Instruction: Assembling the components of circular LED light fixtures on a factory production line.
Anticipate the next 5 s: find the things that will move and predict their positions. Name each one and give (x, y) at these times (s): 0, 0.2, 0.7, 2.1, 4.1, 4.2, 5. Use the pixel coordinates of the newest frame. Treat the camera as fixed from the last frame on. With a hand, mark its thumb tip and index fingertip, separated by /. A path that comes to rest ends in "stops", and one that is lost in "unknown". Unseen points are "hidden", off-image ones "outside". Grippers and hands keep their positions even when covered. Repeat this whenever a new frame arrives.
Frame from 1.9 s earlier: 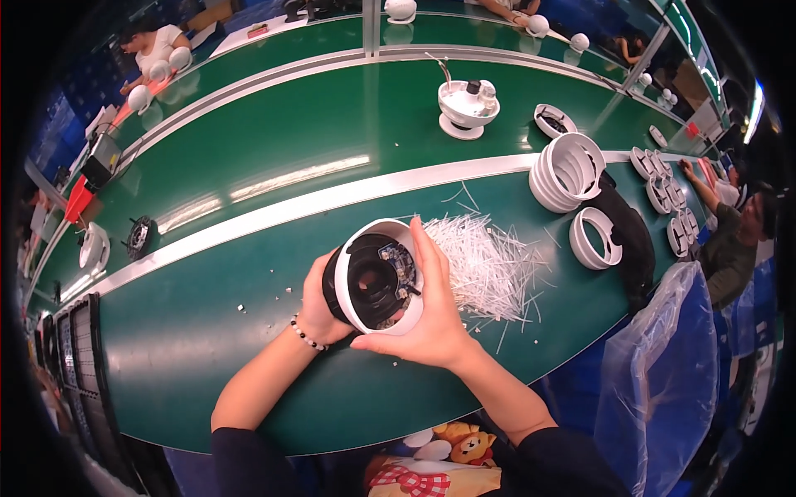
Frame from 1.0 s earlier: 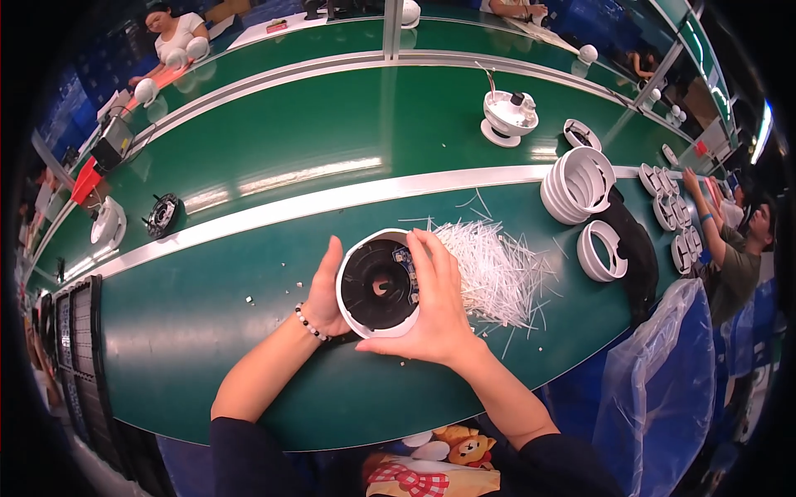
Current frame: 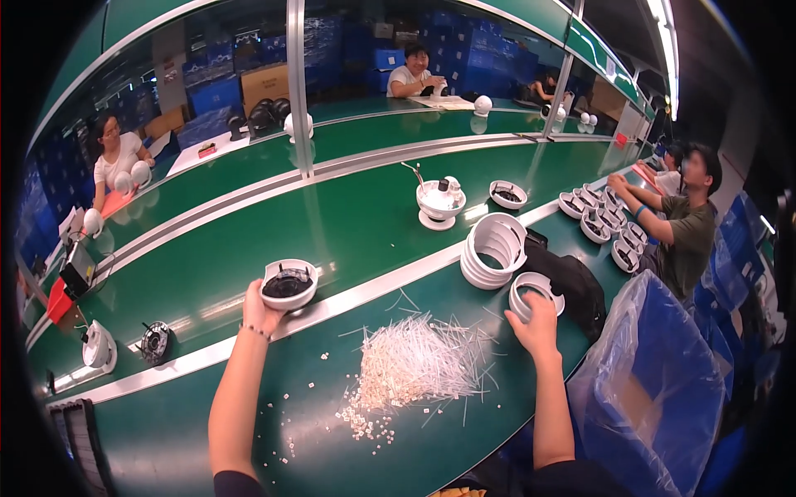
white plastic housing ring: (289, 285) (287, 269) (418, 216) stops
black round module with circuit board: (287, 283) (286, 267) (417, 215) stops
white plastic housing ring: (537, 294) (537, 299) (529, 305) (340, 367) (320, 418) (321, 415) (318, 395)
black round module with circuit board: (155, 342) (155, 342) (155, 342) (304, 374) (316, 418) (318, 416) (317, 398)
left hand: (258, 278)/(275, 272) (258, 258)/(266, 259) (176, 286)/(166, 276) (300, 370)/(292, 353) (288, 379)/(333, 380) (290, 379)/(333, 380) (274, 368)/(315, 370)
right hand: (511, 311)/(526, 294) (524, 313)/(526, 308) (530, 348)/(530, 346) (340, 399)/(378, 322) (342, 455)/(325, 364) (343, 454)/(326, 363) (340, 426)/(326, 420)

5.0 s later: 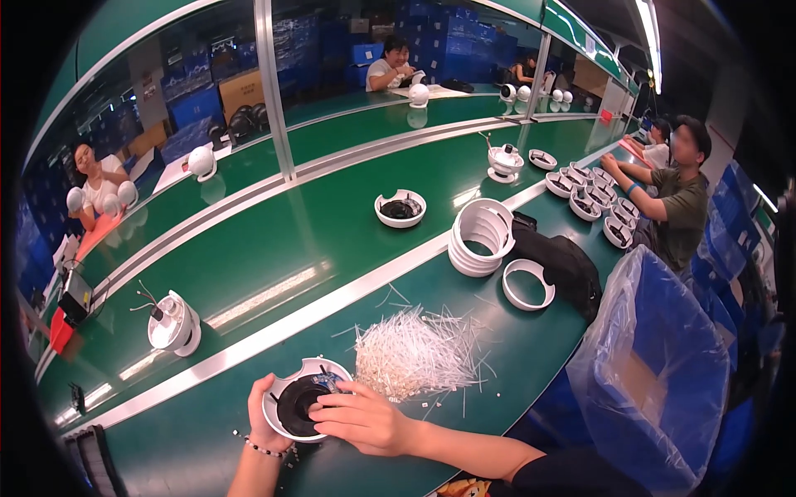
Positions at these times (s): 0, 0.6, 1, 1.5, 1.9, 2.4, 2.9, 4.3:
white plastic housing ring: (307, 399) (317, 389) (325, 291) (338, 258) stops
black round module with circuit board: (306, 403) (317, 392) (324, 291) (338, 259) stops
small cream paper scraps: (318, 429) (318, 429) (318, 429) (318, 429) (318, 429) (398, 385) (372, 412) (400, 386)
left hand: (268, 374)/(309, 373) (279, 381)/(278, 361) (291, 293)/(277, 289) (265, 319)/(251, 299) (240, 430)/(221, 407) (399, 371)/(369, 335) unknown
right hand: (337, 428)/(321, 423) (340, 426)/(322, 418) (339, 415)/(325, 391) (336, 436)/(327, 414) (332, 468)/(318, 452) (335, 449)/(323, 430) (333, 486)/(318, 466) outside

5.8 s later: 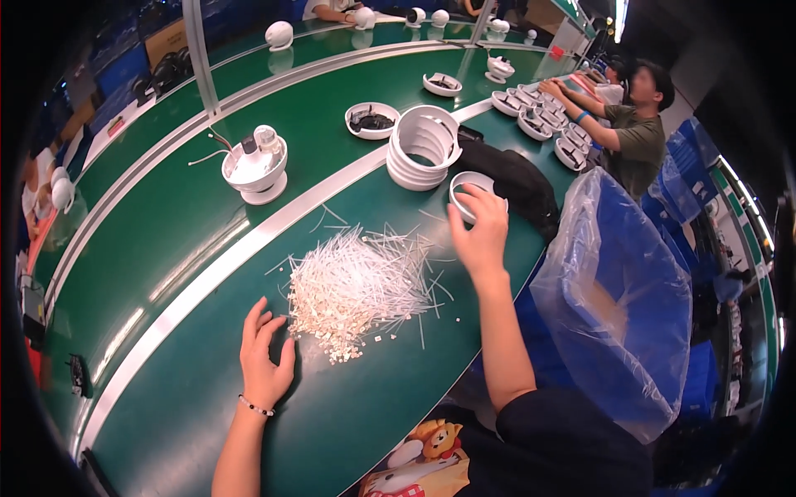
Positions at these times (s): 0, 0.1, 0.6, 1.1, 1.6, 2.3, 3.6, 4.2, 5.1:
white plastic housing ring: (474, 196) (475, 195) (269, 344) (252, 318) (281, 360) (282, 365) (287, 333) (289, 333) (291, 309)
black round module with circuit board: (78, 375) (78, 375) (78, 375) (78, 375) (78, 375) (78, 375) (78, 375) (78, 375) (136, 290)
left hand: (288, 342)/(282, 322) (289, 341)/(283, 322) (206, 347)/(249, 319) (225, 352)/(242, 338) (306, 427)/(288, 396) (303, 420)/(254, 381) (275, 395)/(289, 395) (287, 395)/(295, 411) (141, 269)/(120, 241)
right hand: (452, 209)/(459, 199) (461, 217)/(471, 205) (324, 380)/(311, 374) (296, 399)/(270, 296) (296, 410)/(268, 311) (298, 399)/(273, 331) (296, 394)/(281, 294) (300, 394)/(282, 294) (293, 369)/(289, 265)

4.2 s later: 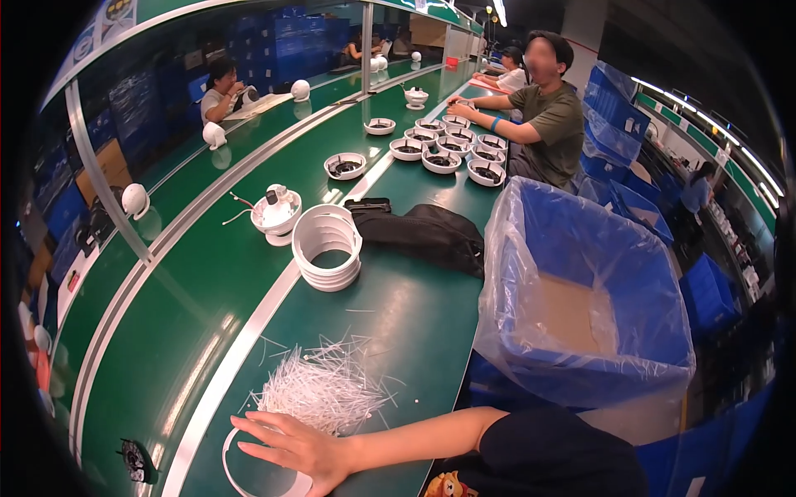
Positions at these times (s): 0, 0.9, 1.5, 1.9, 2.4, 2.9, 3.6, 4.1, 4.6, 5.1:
white plastic housing ring: (267, 463) (259, 452) (270, 459) outside outside outside outside (194, 430) outside outside
black round module with circuit board: (136, 460) (148, 439) (164, 445) (178, 467) outside outside outside (192, 432) outside outside
left hand: outside (145, 417)/(118, 397) (149, 435)/(127, 425) (205, 421)/(191, 412) (238, 448)/(252, 417) (217, 440)/(247, 417) (231, 461)/(244, 415) (185, 417)/(194, 397) (185, 420)/(185, 415) (257, 454)/(256, 458)
right hand: outside/(246, 441) (289, 484)/(243, 417) (294, 490)/(243, 426) (282, 462)/(264, 360) (291, 478)/(262, 383) (296, 486)/(255, 399) (290, 490)/(252, 404) (287, 482)/(250, 416) (328, 492)/(287, 480) outside

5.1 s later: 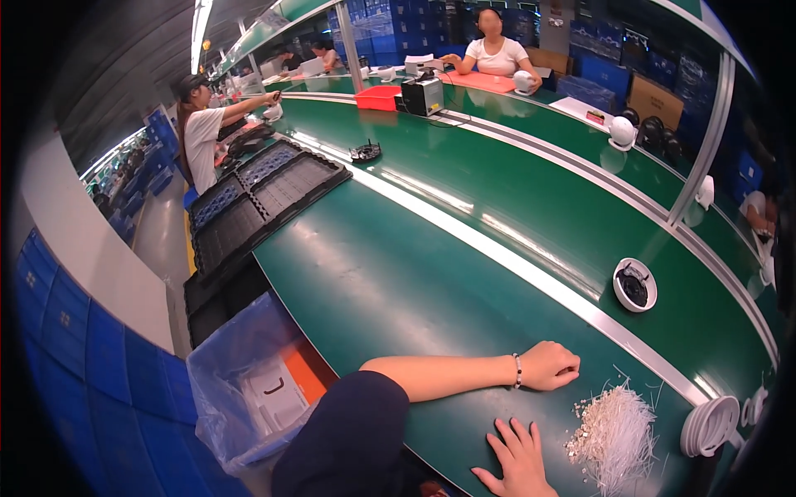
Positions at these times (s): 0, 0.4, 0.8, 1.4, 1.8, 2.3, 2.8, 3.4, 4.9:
left hand: (572, 375)/(566, 373) (572, 376)/(569, 373) (570, 375)/(568, 372) (568, 373)/(565, 373) (571, 379)/(566, 369) (572, 379)/(568, 374) (246, 237)/(277, 220) (213, 232)/(227, 227) (518, 343)/(519, 348)

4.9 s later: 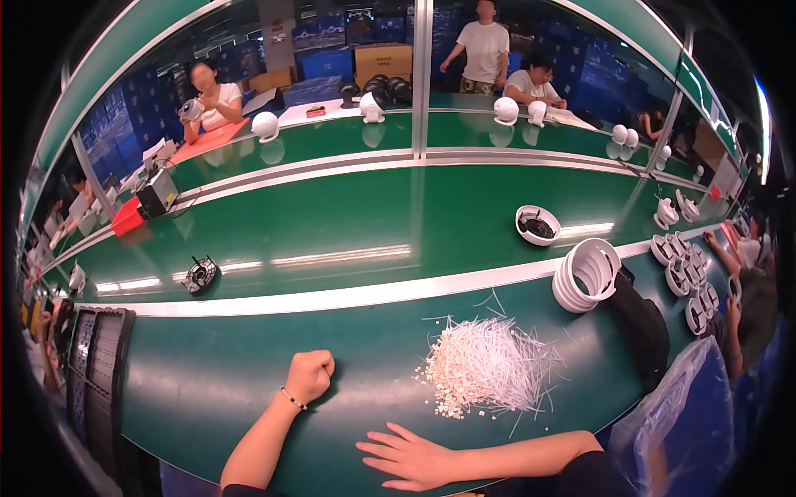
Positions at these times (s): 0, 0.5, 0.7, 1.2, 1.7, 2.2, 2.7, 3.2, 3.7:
black round module with circuit board: (201, 276) (201, 276) (201, 276) (201, 276) (201, 276) (201, 276) (201, 276) (201, 276) (333, 250)
left hand: (322, 366)/(325, 369) (362, 360)/(353, 356) (345, 359)/(344, 356) (352, 369)/(349, 373) (351, 373)/(350, 376) (350, 372)/(348, 375) (346, 366)/(349, 367) (247, 260)/(226, 262) (313, 250)/(308, 257)

